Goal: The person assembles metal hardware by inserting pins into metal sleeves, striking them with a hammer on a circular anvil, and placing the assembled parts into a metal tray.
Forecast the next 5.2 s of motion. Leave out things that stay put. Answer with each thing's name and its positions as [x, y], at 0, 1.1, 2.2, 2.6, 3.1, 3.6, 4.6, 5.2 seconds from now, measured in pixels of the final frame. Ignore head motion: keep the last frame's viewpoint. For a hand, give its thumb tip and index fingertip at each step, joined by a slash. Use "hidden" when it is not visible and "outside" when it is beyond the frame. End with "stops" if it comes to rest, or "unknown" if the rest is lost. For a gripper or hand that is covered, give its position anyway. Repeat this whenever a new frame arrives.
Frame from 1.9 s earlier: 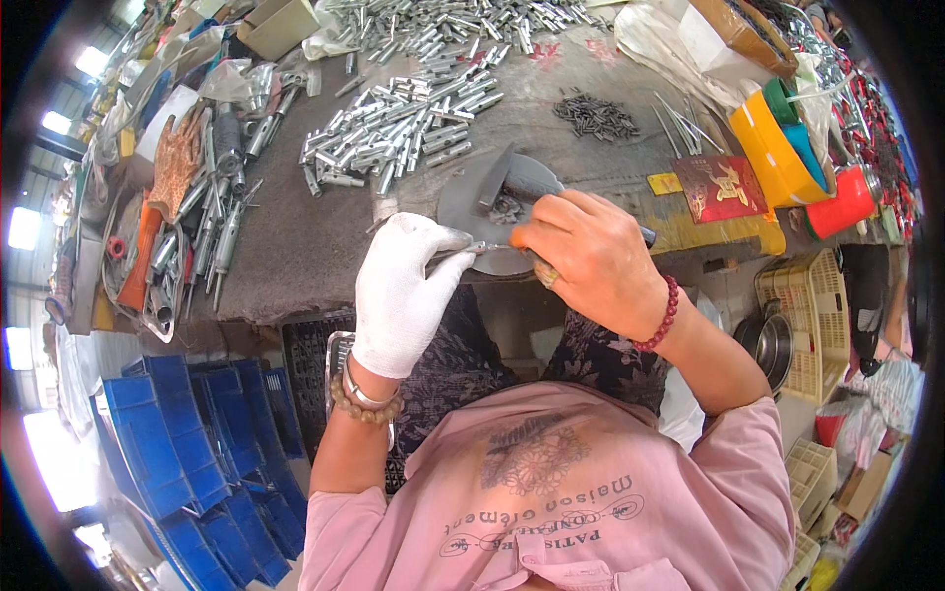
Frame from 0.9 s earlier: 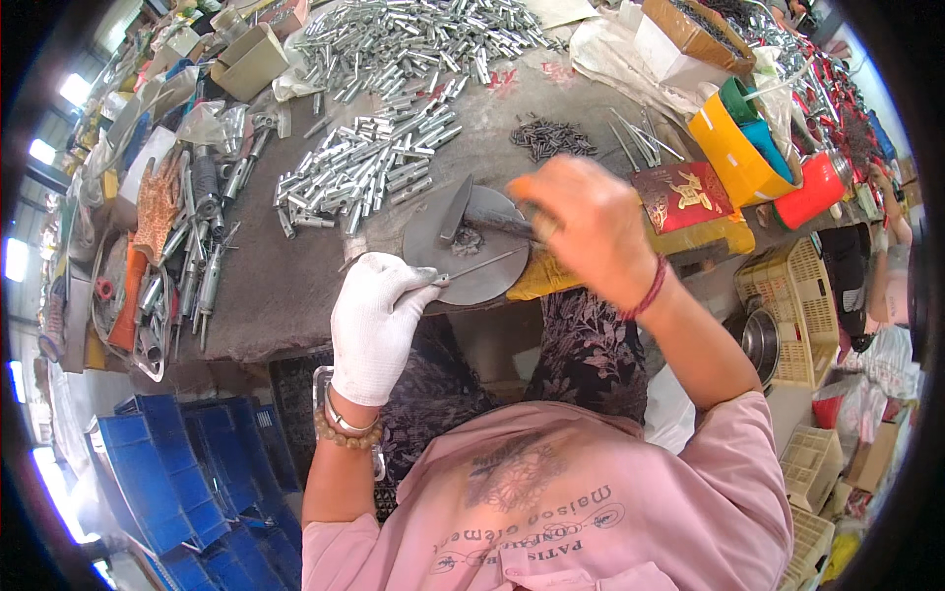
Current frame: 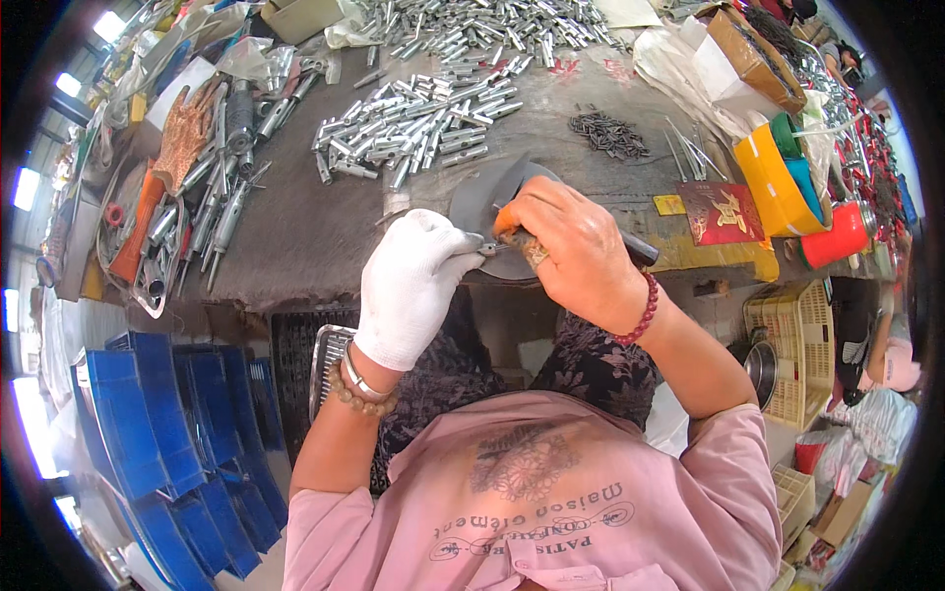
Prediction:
dark hammer: [537, 176] [553, 199] [557, 206] stops
silver metal sleeve: [477, 248] [476, 255] [477, 252] [484, 237] [454, 269] hidden hidden hidden
thin metal rod: [506, 247] [529, 248] [524, 262] [516, 284] [482, 326] hidden hidden hidden
left hand: [469, 262]/[469, 249] [474, 270]/[468, 254] [475, 269]/[471, 251] [447, 271]/[426, 223] [464, 297]/[430, 251] [336, 409]/[319, 406] [256, 299]/[258, 296] [370, 191]/[360, 165]
right hand: [526, 235]/[512, 227] [579, 232]/[564, 181] [559, 284]/[558, 261] [532, 323]/[533, 292] [497, 361]/[489, 322] [532, 354]/[496, 316] [502, 375]/[480, 349] [628, 268]/[628, 247]

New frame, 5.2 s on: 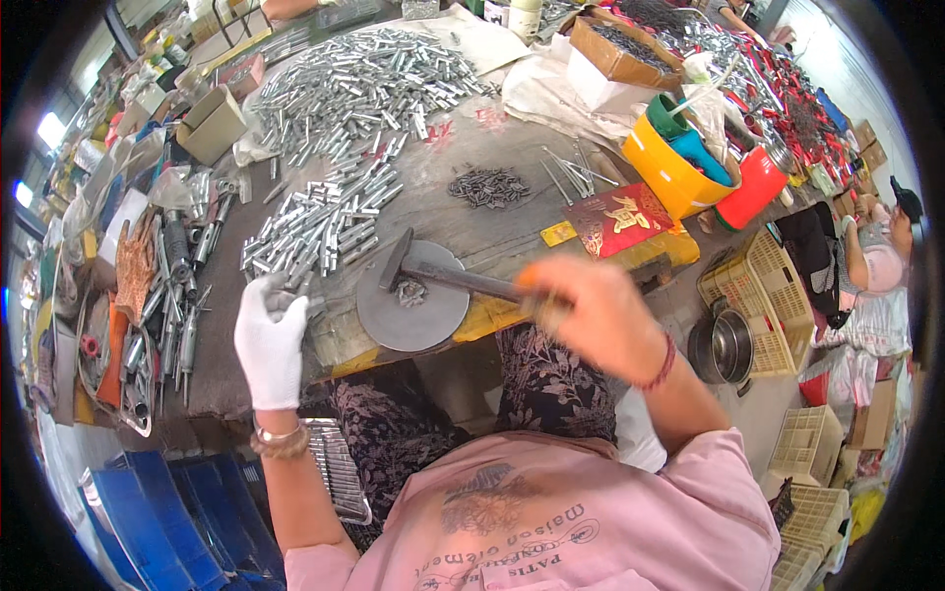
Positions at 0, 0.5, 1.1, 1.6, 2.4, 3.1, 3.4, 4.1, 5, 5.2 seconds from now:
dark hammer: [455, 278] [455, 278] [455, 278] [455, 278] [455, 278] [455, 278] [455, 278] [455, 278] [446, 282] [443, 302]
silver metal sleeve: hidden [377, 320] [395, 326] [395, 331] [391, 336] [395, 332] [397, 331] stops
thin metal rod: hidden [545, 158] [433, 316] [429, 317] [443, 313] [443, 311] [445, 311] [418, 324] [445, 308] [437, 313]
left hand: [296, 298]/[283, 276] [387, 328]/[377, 311] [392, 338]/[386, 320] [391, 345]/[388, 329] [393, 349]/[387, 335] [395, 347]/[389, 331] stops
right hand: [531, 307]/[527, 288] [552, 180]/[542, 149] [467, 320]/[462, 316] [461, 316]/[459, 317] [479, 264]/[467, 252] [507, 205]/[496, 194] [509, 209]/[495, 199] [430, 317]/[418, 313] [505, 304]/[452, 267] [513, 319]/[455, 294]

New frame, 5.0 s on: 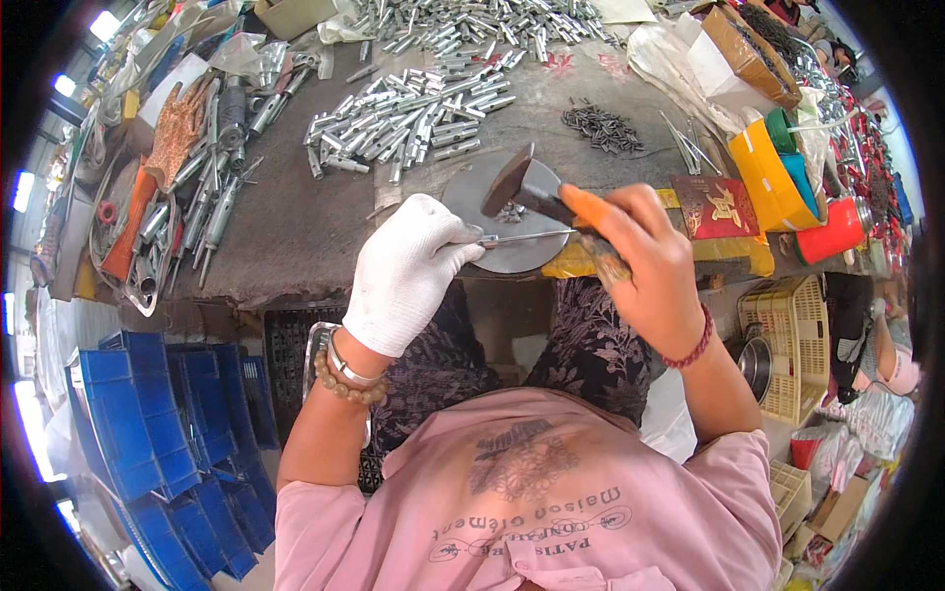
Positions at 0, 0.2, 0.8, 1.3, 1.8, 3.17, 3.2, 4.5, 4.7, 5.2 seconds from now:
dark hammer: [552, 205] [544, 227] [546, 218] [547, 197] stops
silver metal sleeve: [478, 241] [480, 241] [476, 244] [475, 248] [462, 255] hidden hidden hidden hidden hidden
thin metal rod: [534, 235] [523, 238] [535, 248] [521, 274] [490, 314] hidden hidden hidden hidden hidden
silver metal sleeve: hidden hidden hidden hidden hidden hidden hidden [344, 183] [413, 216] [465, 240]
thin metal rod: hidden hidden hidden hidden hidden hidden hidden hidden [676, 134] [525, 234]
left hand: [470, 256]/[464, 238] [469, 256]/[465, 240] [465, 257]/[465, 238] [457, 254]/[464, 221] [468, 283]/[434, 238] [303, 406]/[300, 407] [295, 408]/[292, 408] [341, 182]/[347, 159] [417, 217]/[415, 202] [463, 252]/[462, 232]
right hand: [602, 248]/[569, 191] [604, 267]/[562, 221] [595, 261]/[559, 213] [552, 303]/[551, 276] [510, 356]/[495, 319] [526, 349]/[503, 326] [520, 353]/[497, 331] [704, 155]/[693, 129] [692, 162]/[685, 130] [556, 248]/[551, 239]

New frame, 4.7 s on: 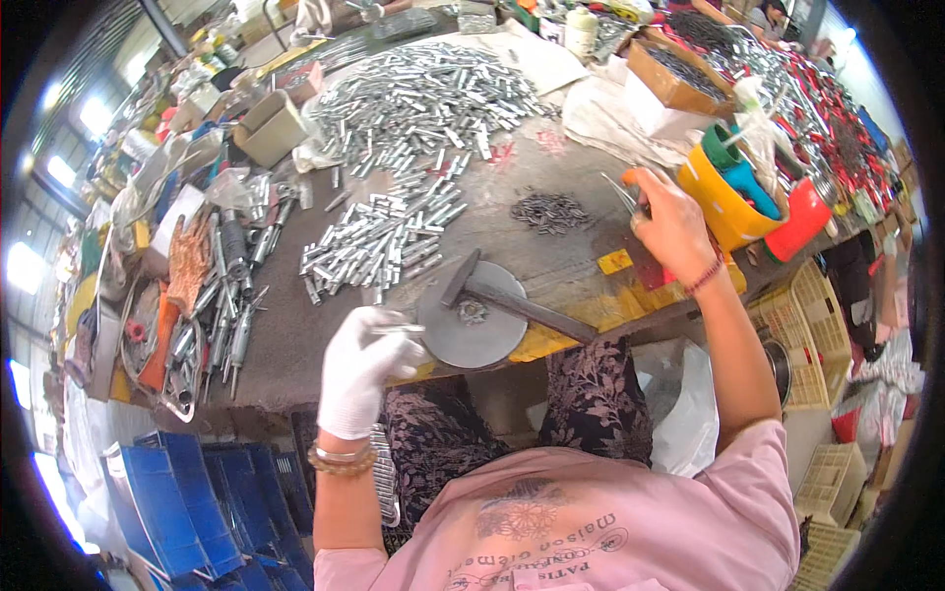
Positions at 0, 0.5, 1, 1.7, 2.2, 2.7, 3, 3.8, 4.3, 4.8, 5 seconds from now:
silver metal sleeve: [399, 328] [445, 341] [443, 348] [449, 340] [449, 342] [449, 347] [447, 342] [458, 344] stops
thin metal rod: [620, 192] [490, 329] [489, 340] [488, 336] [478, 337] [494, 333] [493, 328] [503, 328] hidden hidden hidden
left hand: [401, 330]/[399, 315] [445, 351]/[441, 335] [451, 356]/[441, 342] [451, 352]/[448, 334] [450, 353]/[446, 338] [447, 360]/[444, 345] [448, 356]/[445, 343] [457, 354]/[453, 342] stops
right hand: [641, 213]/[627, 186] [519, 335]/[512, 329] [524, 349]/[518, 337] [517, 343]/[517, 340] [509, 340]/[511, 337] [529, 307]/[520, 298] [574, 237]/[567, 223] [575, 240]/[572, 221] [490, 330]/[441, 305] [483, 330]/[436, 273] [485, 335]/[429, 286]

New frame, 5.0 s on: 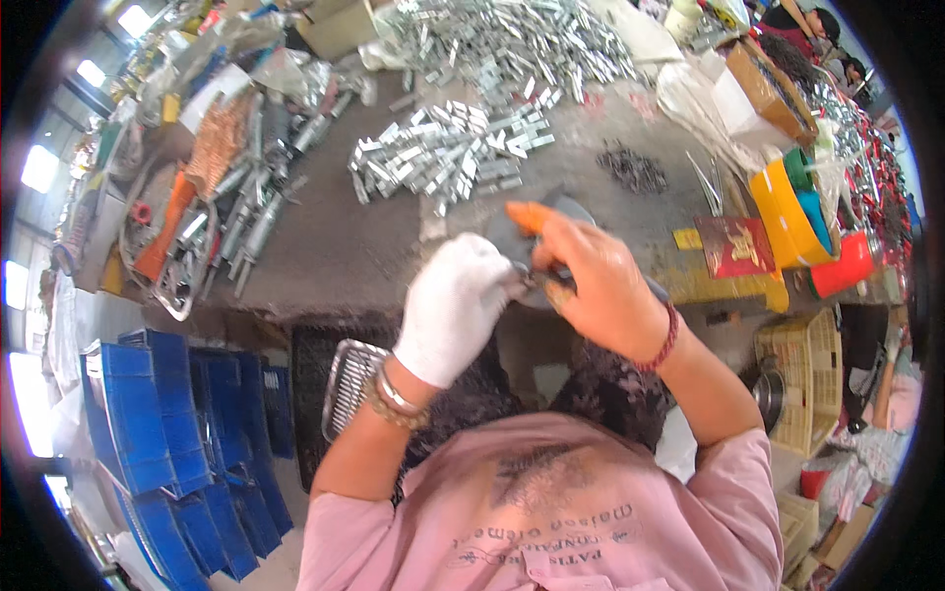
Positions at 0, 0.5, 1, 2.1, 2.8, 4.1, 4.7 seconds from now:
dark hammer: [569, 211] [569, 211] [596, 254] stops
thin metal rod: hidden hidden [574, 291] [552, 310] [527, 340] hidden hidden
left hand: [511, 293]/[507, 280] [514, 291]/[511, 277] [516, 293]/[512, 279] [506, 293]/[511, 266] [508, 315]/[475, 271] [368, 351]/[358, 351] [335, 247]/[332, 227]
right hand: [552, 278]/[513, 208] [552, 284]/[520, 233] [627, 288]/[609, 230] [577, 337]/[585, 318] [543, 374]/[532, 344] [549, 379]/[523, 346] [522, 394]/[500, 362]

